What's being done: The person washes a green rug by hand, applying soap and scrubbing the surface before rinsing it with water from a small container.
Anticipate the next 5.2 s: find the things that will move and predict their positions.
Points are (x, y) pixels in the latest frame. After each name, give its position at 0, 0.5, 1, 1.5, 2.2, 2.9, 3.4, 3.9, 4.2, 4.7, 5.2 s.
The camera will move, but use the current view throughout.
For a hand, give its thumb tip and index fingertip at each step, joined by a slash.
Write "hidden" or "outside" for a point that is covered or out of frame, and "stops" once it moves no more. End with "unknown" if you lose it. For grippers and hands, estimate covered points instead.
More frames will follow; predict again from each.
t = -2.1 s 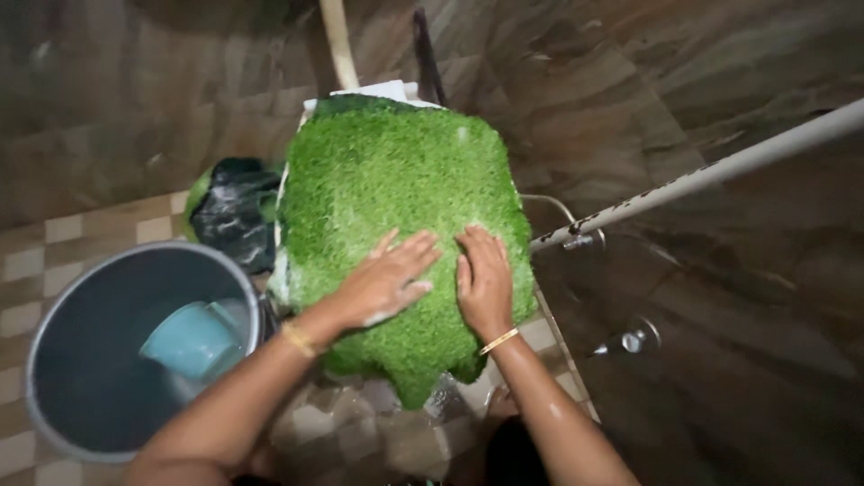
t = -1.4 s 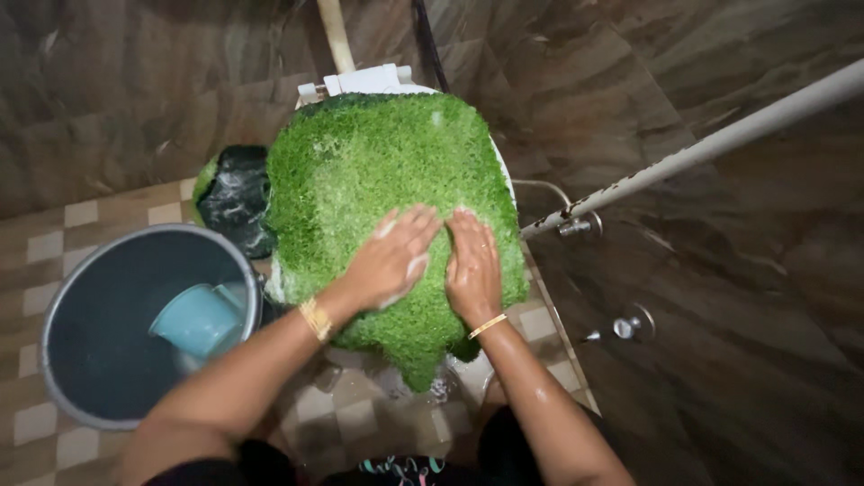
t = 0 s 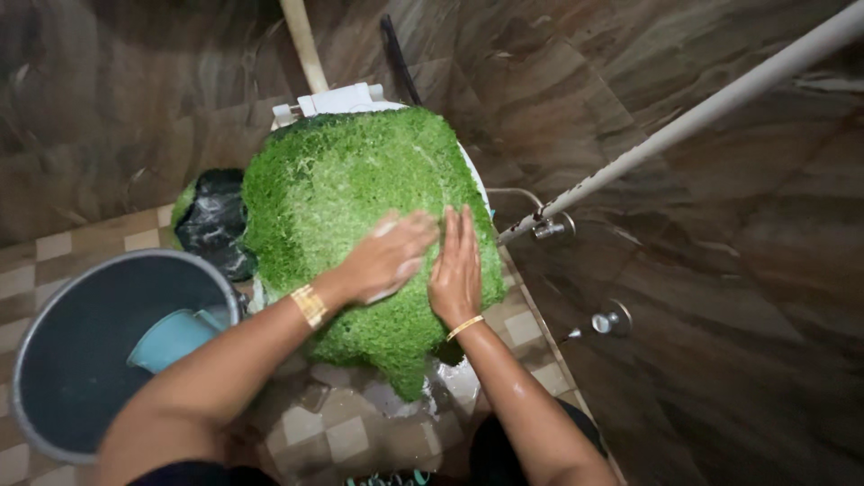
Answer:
left hand: (423, 261)/(434, 225) (341, 164)/(339, 130) (395, 196)/(405, 166) (388, 300)/(396, 258) (392, 302)/(393, 262) (418, 282)/(427, 252) (404, 193)/(398, 154) (350, 137)/(341, 107) (422, 191)/(434, 166) (459, 216)/(472, 194) (475, 203)/(482, 190)
right hand: (444, 250)/(453, 205) (446, 251)/(452, 206) (404, 275)/(407, 232) (410, 263)/(409, 226) (421, 262)/(417, 229) (428, 259)/(438, 216) (426, 258)/(437, 214) (431, 261)/(437, 216) (430, 259)/(445, 211) (432, 257)/(446, 210) (432, 254)/(453, 208)

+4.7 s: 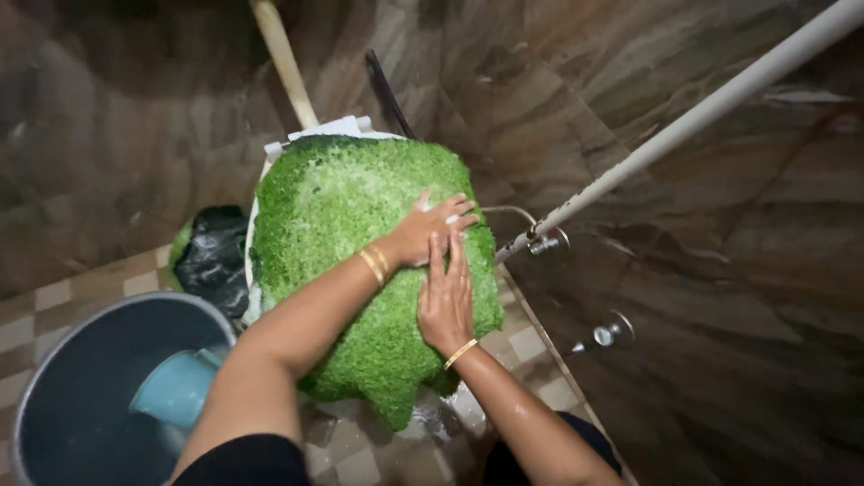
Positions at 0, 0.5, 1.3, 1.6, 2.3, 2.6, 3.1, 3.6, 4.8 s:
left hand: (454, 237)/(466, 215) (470, 223)/(476, 210) (325, 182)/(322, 151) (414, 256)/(412, 215) (356, 245)/(321, 215) (355, 243)/(312, 215) (353, 245)/(317, 219) (354, 242)/(317, 220) (353, 246)/(323, 236)
right hand: (428, 279)/(439, 232) (428, 276)/(445, 230) (427, 275)/(435, 237) (429, 266)/(436, 231) (392, 166)/(396, 134) (374, 268)/(361, 230) (352, 216)/(354, 173) (333, 222)/(322, 197) (407, 225)/(415, 184)

